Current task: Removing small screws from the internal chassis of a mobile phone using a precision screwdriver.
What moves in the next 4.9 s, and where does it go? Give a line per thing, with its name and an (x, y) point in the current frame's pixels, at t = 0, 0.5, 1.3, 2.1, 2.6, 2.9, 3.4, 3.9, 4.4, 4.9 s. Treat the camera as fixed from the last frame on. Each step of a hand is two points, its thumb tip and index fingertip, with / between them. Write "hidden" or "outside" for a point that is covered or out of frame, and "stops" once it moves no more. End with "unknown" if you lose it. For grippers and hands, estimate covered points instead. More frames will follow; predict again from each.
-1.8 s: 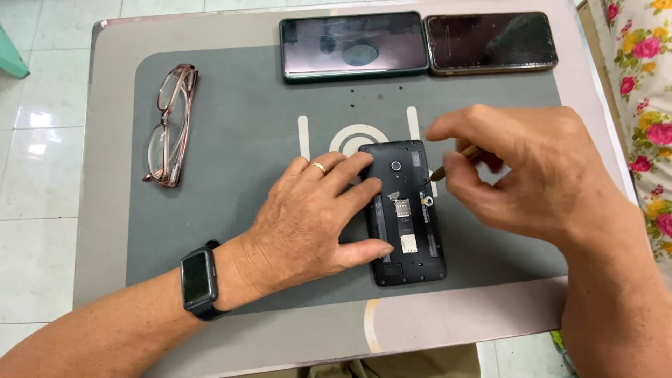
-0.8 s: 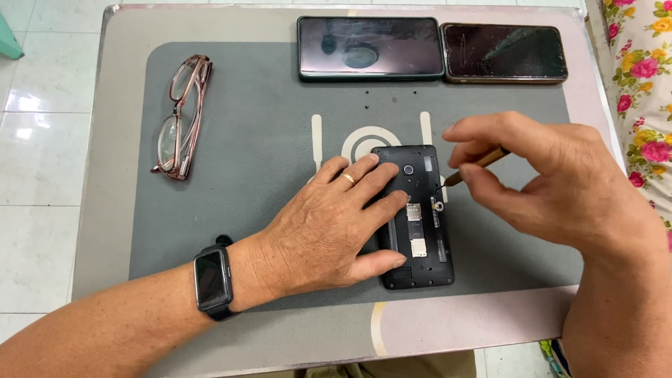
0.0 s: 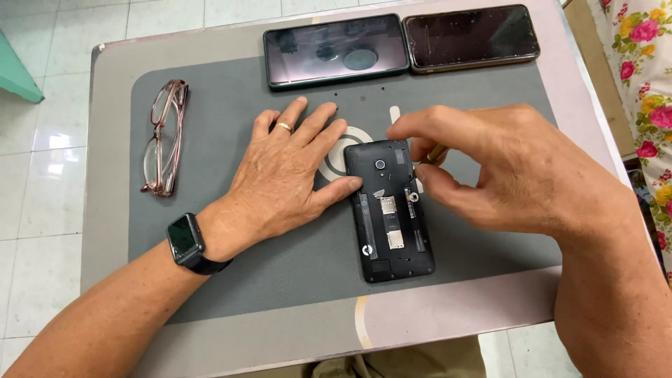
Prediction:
left hand: (356, 183)/(343, 125) (360, 186)/(339, 136) (387, 232)/(370, 173) (391, 247)/(371, 180) stops
right hand: (428, 166)/(393, 133) (431, 159)/(389, 136) (419, 155)/(394, 141) (441, 151)/(407, 148) (418, 139)/(409, 144) (431, 156)/(401, 153) (414, 161)/(399, 153) (424, 162)/(408, 146) (429, 153)/(410, 139) (410, 168)/(392, 161)

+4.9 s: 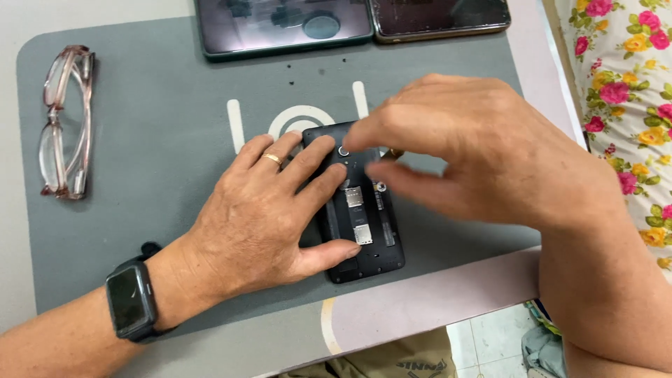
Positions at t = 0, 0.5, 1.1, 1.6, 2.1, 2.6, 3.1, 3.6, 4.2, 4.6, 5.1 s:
gold precision screwdriver: (395, 153) (399, 152) (412, 146) (410, 147) (408, 143) (393, 157) (406, 144) (406, 150) (408, 145) stops
right hand: (377, 157)/(356, 150) (389, 147)/(365, 143) (388, 126)/(394, 134) (410, 125)/(383, 139) (400, 125)/(373, 129) (402, 152)/(361, 155) (387, 140)/(373, 131) (407, 140)/(381, 143) (394, 143)/(375, 144) (397, 138)/(377, 136) (408, 146)/(384, 137)

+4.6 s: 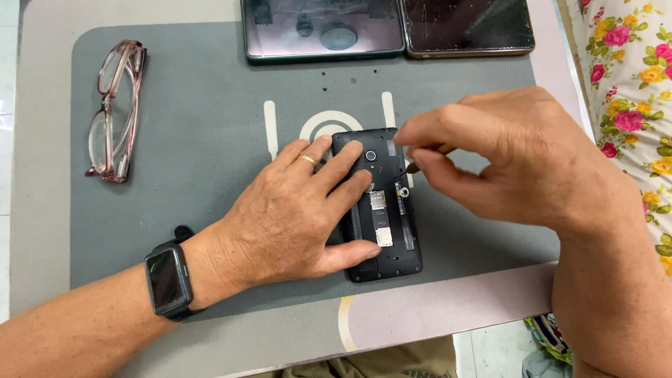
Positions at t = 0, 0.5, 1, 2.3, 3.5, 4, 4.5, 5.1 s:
right hand: (424, 146)/(407, 143) (434, 155)/(412, 145) (431, 138)/(419, 145) (422, 134)/(417, 143) (434, 141)/(415, 144) (432, 130)/(415, 142) (415, 136)/(447, 147) (403, 157)/(418, 121)

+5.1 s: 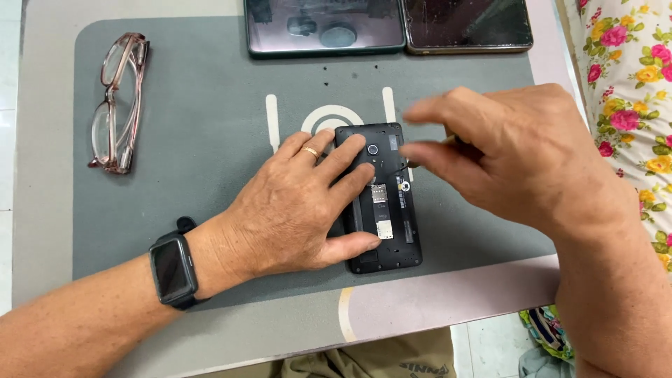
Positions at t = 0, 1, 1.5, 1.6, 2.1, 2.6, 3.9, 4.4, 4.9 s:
right hand: (405, 150)/(420, 115) (442, 133)/(409, 130) (433, 127)/(412, 134) (446, 134)/(413, 137) (447, 132)/(410, 135) (428, 125)/(419, 133) (446, 133)/(411, 137) (424, 124)/(421, 140) (445, 129)/(414, 141)

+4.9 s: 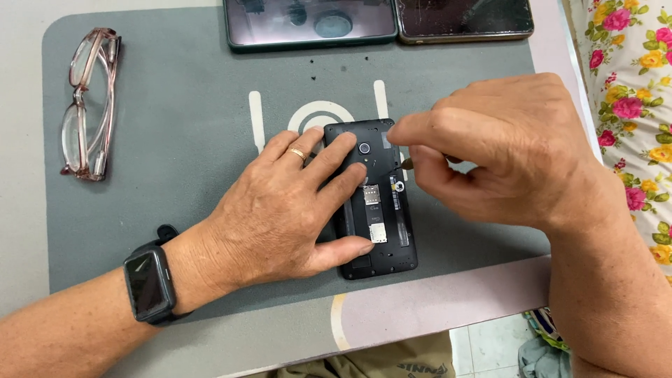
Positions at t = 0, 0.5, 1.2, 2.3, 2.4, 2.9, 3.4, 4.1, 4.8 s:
gold precision screwdriver: (437, 158) (435, 155) (435, 150) (430, 150) (430, 150) (428, 152) (434, 144) stops
right hand: (437, 127)/(403, 141) (417, 121)/(407, 141) (419, 124)/(406, 136) (419, 135)/(393, 131) (417, 139)/(392, 133) (424, 143)/(387, 136) (413, 145)/(398, 123) (420, 141)/(392, 129) (418, 136)/(400, 126)

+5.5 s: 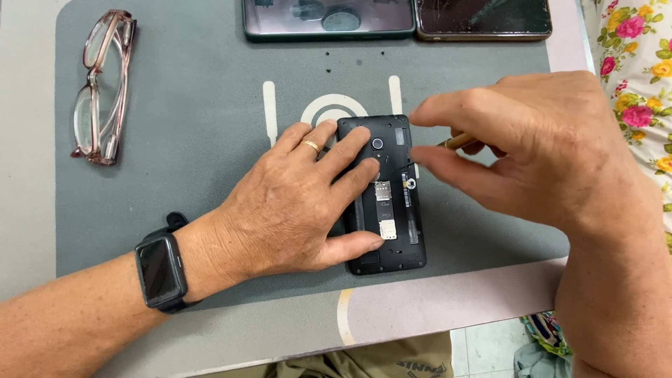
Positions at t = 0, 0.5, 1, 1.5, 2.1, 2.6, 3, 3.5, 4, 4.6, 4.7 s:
gold precision screwdriver: (452, 143) (447, 143) (449, 145) (449, 144) (447, 138) (446, 124) (445, 123) (428, 105) (429, 124) (429, 129) (432, 129)
left hand: (379, 239)/(366, 163) (379, 239)/(367, 163) (379, 239)/(367, 163) (378, 237)/(368, 164) (376, 237)/(368, 163) (370, 236)/(371, 174) (396, 254)/(371, 194) (397, 270)/(375, 225) (390, 260)/(370, 220) (389, 260)/(370, 226) (389, 261)/(371, 226)
right hand: (419, 134)/(423, 117) (421, 141)/(414, 120) (443, 141)/(407, 128) (433, 137)/(410, 121) (429, 136)/(408, 109) (428, 120)/(428, 85) (451, 123)/(426, 83) (437, 103)/(424, 43) (424, 117)/(426, 76) (440, 131)/(410, 93) (433, 129)/(412, 94)

